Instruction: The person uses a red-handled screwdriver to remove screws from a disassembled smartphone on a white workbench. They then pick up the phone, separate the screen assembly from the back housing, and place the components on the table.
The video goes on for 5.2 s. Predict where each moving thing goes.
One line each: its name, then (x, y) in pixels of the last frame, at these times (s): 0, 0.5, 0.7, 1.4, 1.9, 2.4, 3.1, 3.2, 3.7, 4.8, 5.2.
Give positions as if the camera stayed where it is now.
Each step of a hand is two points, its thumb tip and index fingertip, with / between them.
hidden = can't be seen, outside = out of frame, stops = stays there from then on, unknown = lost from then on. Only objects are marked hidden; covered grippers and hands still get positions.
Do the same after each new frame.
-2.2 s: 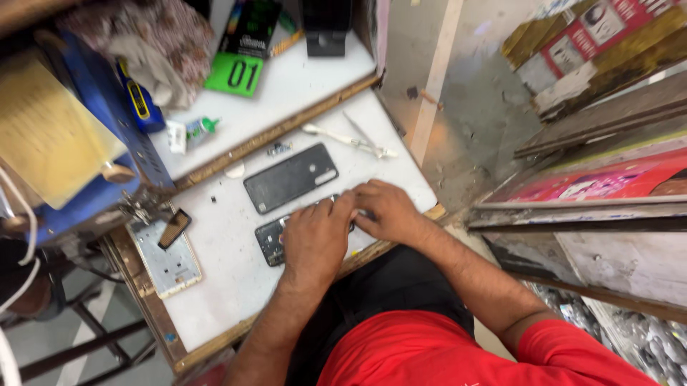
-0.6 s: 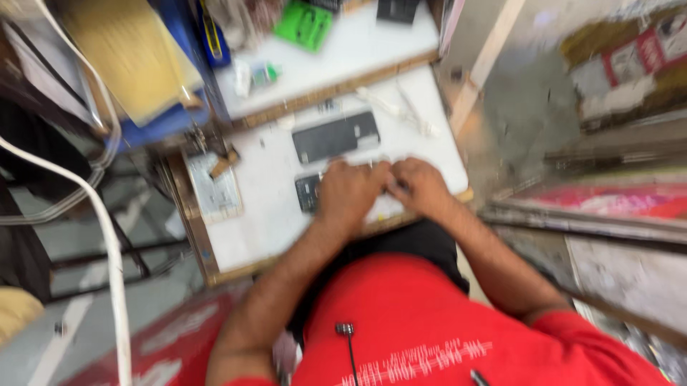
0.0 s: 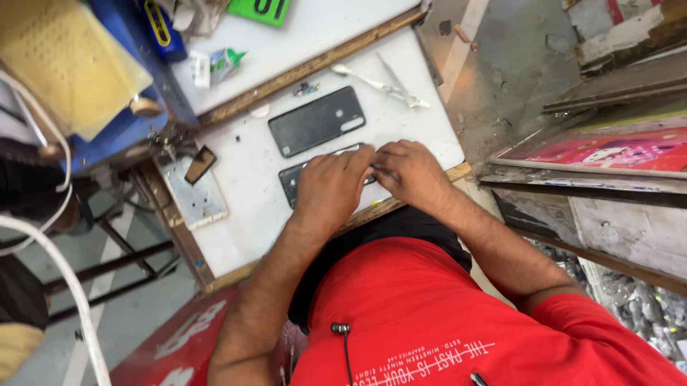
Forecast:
red-handled screwdriver: hidden (293, 173) (274, 187) (293, 187) (355, 183) (379, 194) (369, 181) (367, 180) hidden hidden (378, 186)
black smartphone with exposed back: (306, 179) (331, 172) (328, 178) (331, 173) stops
left hand: (371, 167)/(365, 148) (303, 168)/(279, 158) (285, 180)/(258, 173) (306, 182)/(283, 172) (366, 183)/(356, 164) (386, 198)/(395, 187) (374, 181)/(375, 161) (372, 183)/(371, 158) (379, 191)/(389, 177) (375, 191)/(387, 173) (386, 190)/(394, 181)
right hand: (377, 175)/(372, 161) (377, 176)/(373, 170) (375, 176)/(374, 169) (333, 111)/(332, 103) (332, 103)/(325, 88) (384, 137)/(370, 132) (393, 161)/(378, 155) (393, 161)/(378, 155) (393, 163)/(376, 159) stops

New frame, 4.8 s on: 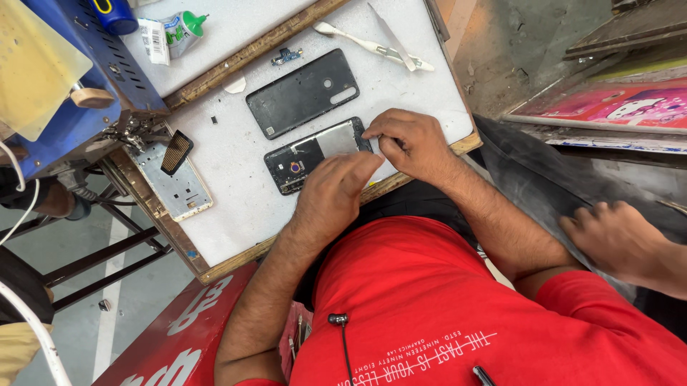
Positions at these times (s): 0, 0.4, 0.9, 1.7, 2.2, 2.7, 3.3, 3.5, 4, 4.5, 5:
red-handled screwdriver: hidden (366, 167) hidden hidden hidden hidden (318, 167) (297, 173) (253, 214) (237, 221) (253, 219)
black smartphone with exposed back: (317, 154) (313, 151) (315, 151) (314, 151) (314, 153) (316, 155) (316, 157) (316, 158) (308, 163) (304, 165) (303, 167)
left hand: (364, 170)/(374, 152) (376, 169)/(383, 160) (372, 169)/(371, 159) (374, 166)/(372, 151) (374, 166)/(373, 151) (381, 170)/(380, 157) (334, 163)/(308, 152) (310, 167)/(279, 159) (259, 209)/(230, 202) (242, 217)/(203, 207) (254, 214)/(217, 199)
right hand: (387, 136)/(369, 135) (384, 141)/(364, 136) (378, 142)/(363, 136) (384, 170)/(374, 152) (381, 170)/(378, 154) (382, 170)/(376, 156) (367, 175)/(364, 160) (364, 174)/(360, 164) (315, 109)/(312, 101) (324, 185)/(303, 161) (323, 191)/(298, 160)

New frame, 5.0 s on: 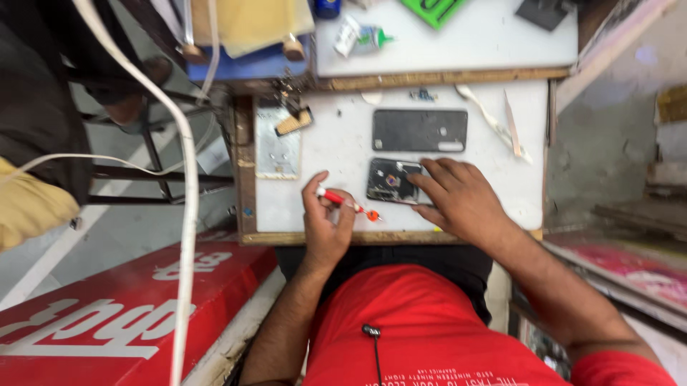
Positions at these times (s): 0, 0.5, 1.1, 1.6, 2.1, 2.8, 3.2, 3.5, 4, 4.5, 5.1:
red-handled screwdriver: (346, 203) (350, 188) (361, 187) (400, 177) (399, 183) (281, 206) (275, 203) (345, 217) (396, 222) (380, 187) (367, 186)
black smartphone with exposed back: (412, 182) (425, 183) (425, 183) (428, 183) (427, 186) (417, 184) (427, 179) (416, 181) (416, 181) (416, 181) (428, 179)
left hand: (349, 199)/(326, 172) (357, 190)/(338, 166) (371, 187)/(351, 166) (389, 193)/(393, 177) (399, 185)/(387, 170) (293, 207)/(287, 184) (290, 210)/(282, 181) (353, 221)/(346, 210) (408, 229)/(402, 216) (391, 190)/(369, 162) (378, 185)/(359, 163)
right hand: (417, 209)/(414, 174) (417, 215)/(412, 192) (423, 208)/(419, 192) (424, 206)/(421, 191) (419, 210)/(418, 192) (432, 200)/(429, 191) (430, 205)/(426, 192) (404, 238)/(402, 224) (431, 231)/(431, 232) (452, 197)/(456, 200) (429, 208)/(424, 194)

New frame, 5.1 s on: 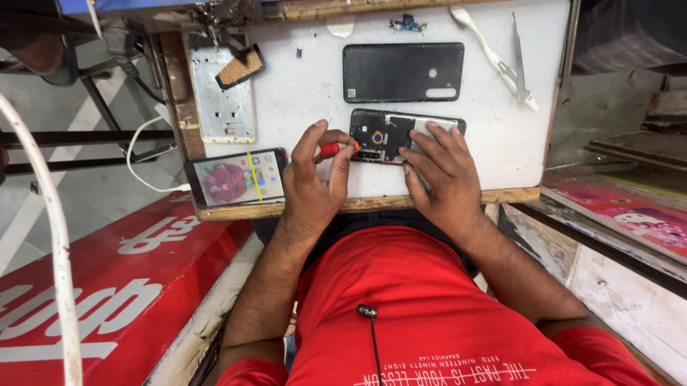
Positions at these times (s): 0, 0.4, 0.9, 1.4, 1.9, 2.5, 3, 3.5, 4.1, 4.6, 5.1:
red-handled screwdriver: (334, 149) (346, 145) (338, 146) (330, 147) (354, 145) (343, 155) (334, 164) (339, 159) hidden hidden (361, 164)
left hand: (348, 145)/(320, 121) (363, 149)/(352, 126) (375, 152)/(362, 141) (345, 142)/(319, 117) (351, 149)/(350, 130) (354, 147)/(354, 128) (346, 157)/(327, 134) (345, 162)/(343, 141) (352, 161)/(358, 146) (354, 158)/(357, 147) (373, 164)/(356, 146)

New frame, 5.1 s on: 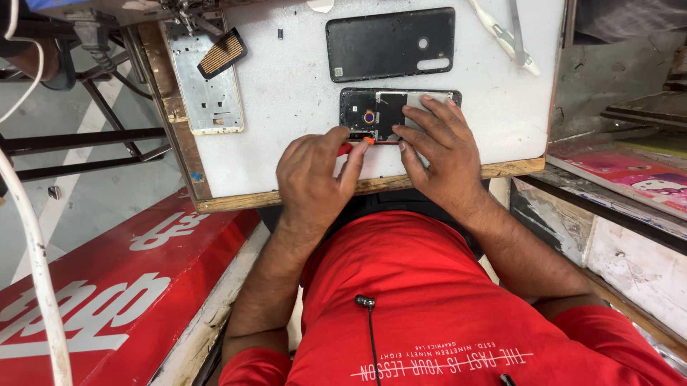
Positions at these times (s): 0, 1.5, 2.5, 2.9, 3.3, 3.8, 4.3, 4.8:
red-handled screwdriver: (349, 147) (364, 108) (301, 92) (295, 92) (295, 90) (293, 91) (298, 92) (300, 91)
left hand: (362, 146)/(340, 128) (373, 110)/(366, 95) (316, 93)/(265, 43) (306, 105)/(288, 52) (308, 109)/(304, 80) (307, 112)/(303, 87) (312, 113)/(311, 93) (316, 112)/(312, 93)
right hand: (403, 144)/(395, 129) (405, 150)/(397, 134) (408, 147)/(399, 131) (407, 148)/(399, 135) (392, 162)/(391, 132) (399, 149)/(404, 114) (412, 137)/(394, 104) (400, 152)/(396, 115)

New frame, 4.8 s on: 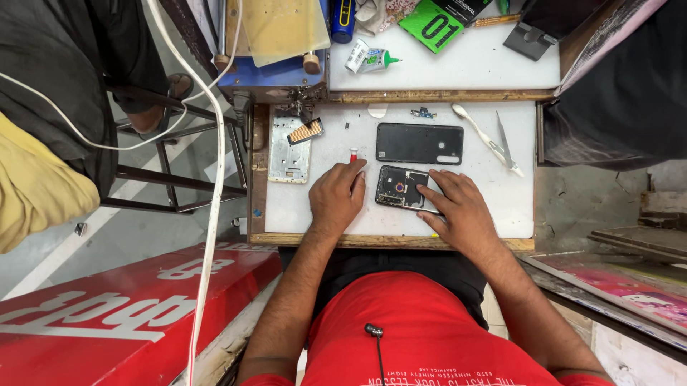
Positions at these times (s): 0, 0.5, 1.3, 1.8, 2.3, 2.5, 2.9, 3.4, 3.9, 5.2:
red-handled screwdriver: (353, 159) (356, 160) (390, 189) (338, 171) (349, 179) (349, 178) (373, 163) (387, 165) (340, 167) (336, 177)
black smartphone with exposed back: (416, 190) (419, 192) (423, 188) (423, 188) (423, 194) (422, 194) (422, 193) (423, 193) (426, 193) (419, 168)
left hand: (361, 175)/(362, 161) (363, 175)/(363, 161) (394, 195)/(378, 161) (344, 174)/(320, 143) (352, 183)/(337, 153) (354, 181)/(337, 150) (381, 167)/(368, 144) (396, 170)/(388, 150) (348, 170)/(327, 134) (430, 189)/(407, 139)
right hand: (420, 215)/(421, 186) (423, 217)/(423, 187) (412, 209)/(410, 213) (432, 200)/(438, 196) (420, 218)/(420, 188) (419, 219)/(418, 193) (420, 220)/(420, 196) (419, 219)/(419, 197) (420, 221)/(423, 195) (437, 201)/(427, 147)

